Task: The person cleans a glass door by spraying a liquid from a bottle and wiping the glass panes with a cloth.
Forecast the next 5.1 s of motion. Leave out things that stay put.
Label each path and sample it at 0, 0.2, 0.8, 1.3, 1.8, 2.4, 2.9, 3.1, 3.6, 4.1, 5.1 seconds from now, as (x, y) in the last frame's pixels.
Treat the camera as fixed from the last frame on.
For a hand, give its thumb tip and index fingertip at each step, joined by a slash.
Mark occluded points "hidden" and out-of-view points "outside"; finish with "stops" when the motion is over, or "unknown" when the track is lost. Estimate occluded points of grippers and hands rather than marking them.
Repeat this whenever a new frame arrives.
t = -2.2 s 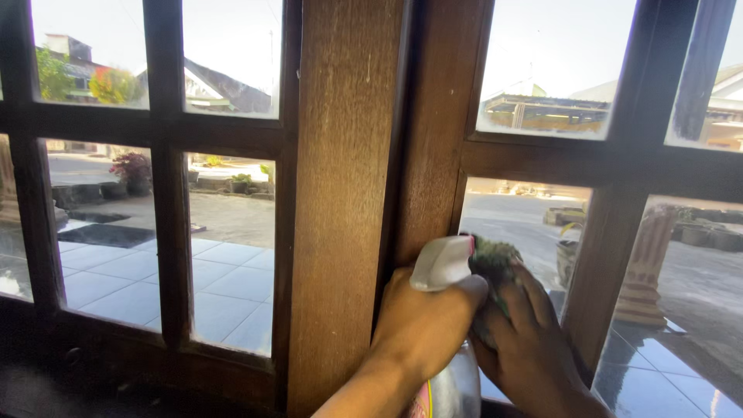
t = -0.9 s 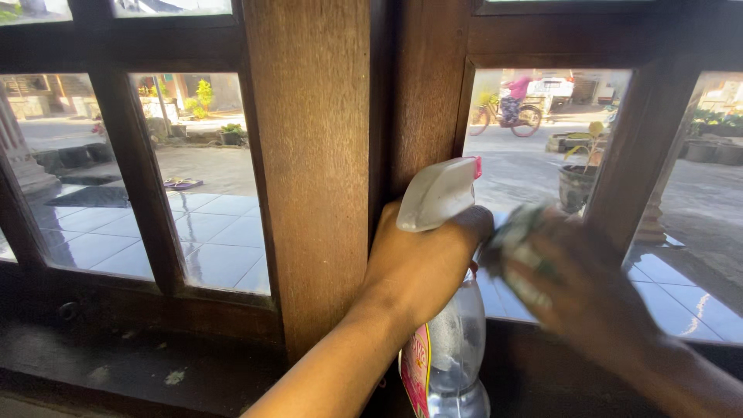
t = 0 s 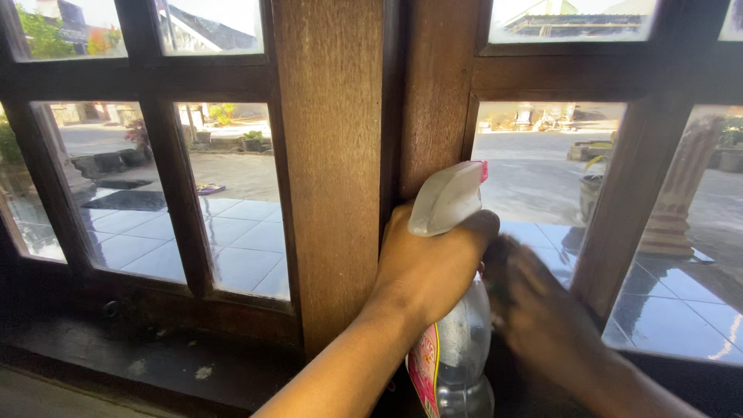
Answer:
clear spray bottle with pink nozzle: (450, 296) (447, 296) (438, 294) (440, 281) (448, 245) (529, 259) (587, 288) (589, 287) (584, 284) (576, 287) (560, 315)
green and white checked cloth: (499, 267) (513, 309) (497, 304) (549, 144) (550, 150) (619, 212) (733, 260) (737, 261) outside outside (637, 287)
left hand: (489, 218)/(489, 212) (484, 228)/(482, 239) (470, 226)/(473, 233) (474, 217)/(475, 230) (486, 174)/(484, 188) (583, 193)/(578, 144) (635, 282)/(620, 245) (630, 278)/(609, 271) (630, 275)/(612, 237) (614, 268)/(608, 258) (595, 265)/(588, 269)
right hand: (498, 324)/(493, 294) (538, 341)/(503, 324) (517, 353)/(489, 334) (526, 188)/(531, 144) (520, 194)/(529, 141) (596, 258)/(589, 215) (704, 280)/(728, 233) (704, 283)/(724, 233) (718, 244)/outside (718, 250)/outside (631, 327)/(606, 296)

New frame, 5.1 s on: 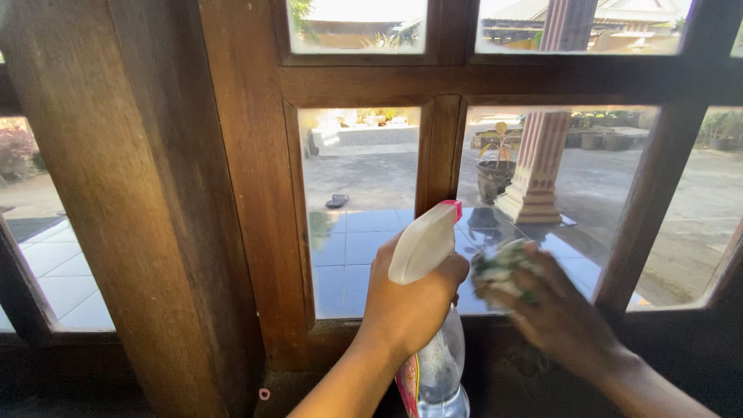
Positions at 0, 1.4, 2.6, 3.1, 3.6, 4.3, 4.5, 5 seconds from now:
clear spray bottle with pink nozzle: (431, 316) (437, 271) (487, 274) (544, 173) (609, 60) outside outside (645, 17)
green and white checked cloth: (506, 274) (591, 195) (541, 197) (637, 156) (739, 48) outside outside outside
left hand: (456, 264)/(453, 268) (466, 238)/(468, 234) (526, 242)/(518, 231) (587, 121)/(570, 105) outside outside outside outside
right hand: (505, 310)/(482, 286) (564, 200)/(595, 163) (507, 259)/(518, 207) (619, 152)/(623, 106) outside/(683, 24) outside outside outside

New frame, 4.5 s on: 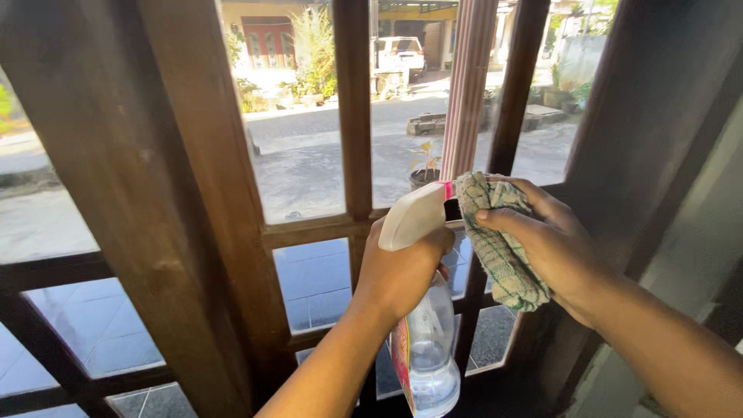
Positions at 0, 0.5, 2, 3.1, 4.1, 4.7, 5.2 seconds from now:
clear spray bottle with pink nozzle: (421, 297) (389, 314) outside outside (385, 405) (379, 409) (373, 416)
green and white checked cloth: (502, 240) (463, 260) (460, 399) (462, 374) (431, 360) (438, 372) (431, 374)
left hand: (446, 234)/(447, 233) (411, 250)/(409, 256) (417, 391)/(413, 368) outside/(409, 403) (401, 389)/(392, 351) (394, 394)/(387, 376) (388, 400)/(382, 384)
right hand: (481, 218)/(473, 196) (444, 239)/(432, 213) (444, 382)/(438, 350) (446, 382)/(459, 351) (426, 394)/(415, 366) (437, 392)/(428, 375) (424, 401)/(422, 381)

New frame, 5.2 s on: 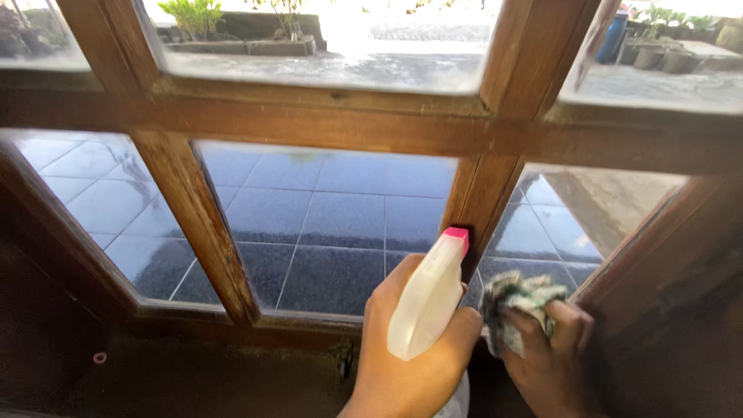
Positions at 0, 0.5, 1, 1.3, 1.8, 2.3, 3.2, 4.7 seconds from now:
clear spray bottle with pink nozzle: (432, 329) (432, 347) (432, 348) (431, 346) (429, 345) (425, 341) (411, 344) (490, 249)
green and white checked cloth: (521, 307) (505, 318) (496, 327) (538, 325) (529, 326) (515, 274) (503, 340) (688, 175)
left hand: (466, 311)/(457, 284) (465, 335)/(459, 308) (464, 338)/(459, 313) (466, 334)/(459, 311) (464, 331)/(461, 305) (462, 331)/(461, 283) (446, 333)/(440, 299) (548, 200)/(539, 167)
right hand: (499, 340)/(506, 311) (479, 357)/(485, 318) (477, 369)/(484, 338) (522, 357)/(525, 323) (504, 351)/(516, 317) (476, 308)/(500, 272) (490, 373)/(485, 335) (678, 154)/(700, 80)

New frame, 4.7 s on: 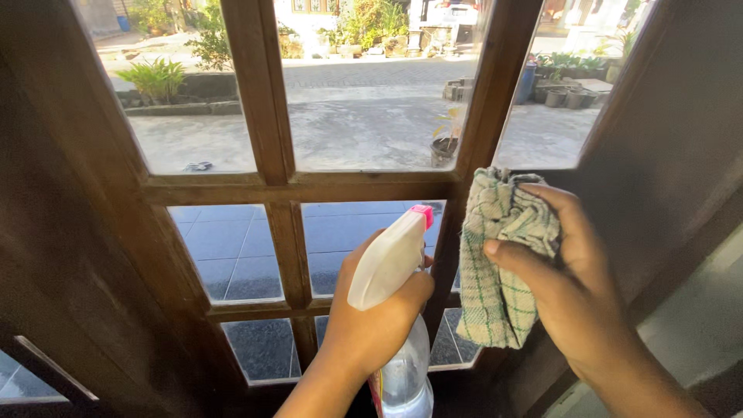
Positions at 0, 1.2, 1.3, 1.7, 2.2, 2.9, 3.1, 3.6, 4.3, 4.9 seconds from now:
clear spray bottle with pink nozzle: (395, 311) (364, 317) (367, 319) (395, 322) (392, 330) (381, 337) (378, 342) (371, 354) (339, 350) (341, 353)
green and white checked cloth: (505, 255) (444, 286) (447, 288) (475, 296) (476, 304) (458, 315) (450, 320) (452, 322) (403, 325) (400, 341)
left hand: (425, 278)/(424, 251) (392, 287)/(392, 241) (394, 289)/(394, 246) (425, 296)/(425, 262) (417, 313)/(415, 290) (401, 334)/(402, 307) (399, 332)/(399, 313) (392, 346)/(386, 330) (359, 350)/(362, 320) (362, 348)/(363, 322)
right hand: (496, 245)/(508, 196) (431, 281)/(444, 233) (438, 284)/(448, 239) (465, 295)/(479, 250) (465, 299)/(479, 260) (448, 327)/(462, 289) (440, 325)/(456, 286) (441, 327)/(461, 290) (404, 353)/(394, 334) (398, 364)/(385, 350)

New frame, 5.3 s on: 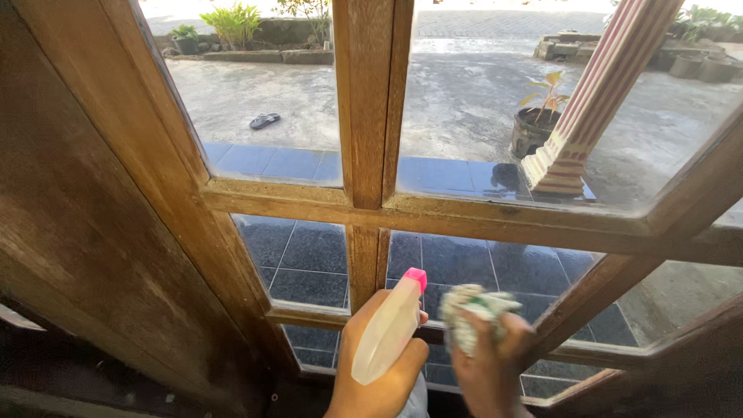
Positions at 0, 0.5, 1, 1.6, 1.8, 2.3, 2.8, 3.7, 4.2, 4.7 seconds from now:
clear spray bottle with pink nozzle: (391, 346) (370, 343) (365, 338) (376, 329) (387, 330) (392, 329) (419, 312) (399, 328) (369, 321) (368, 323)
green and white checked cloth: (476, 315) (492, 274) (491, 285) (450, 301) (498, 270) (453, 310) (538, 274) (529, 279) (467, 291) (440, 296)
left hand: (417, 345)/(419, 311) (394, 337)/(397, 291) (388, 327)/(391, 297) (400, 321)/(400, 289) (412, 319)/(414, 283) (414, 316)/(418, 279) (446, 308)/(450, 271) (424, 321)/(424, 312) (393, 324)/(399, 287) (395, 323)/(401, 284)
right hand: (457, 338)/(470, 314) (465, 293)/(492, 267) (471, 310)/(484, 280) (442, 324)/(440, 299) (473, 294)/(497, 263) (456, 347)/(441, 320) (516, 290)/(548, 266) (511, 289)/(549, 261) (459, 317)/(460, 290) (415, 333)/(424, 301)

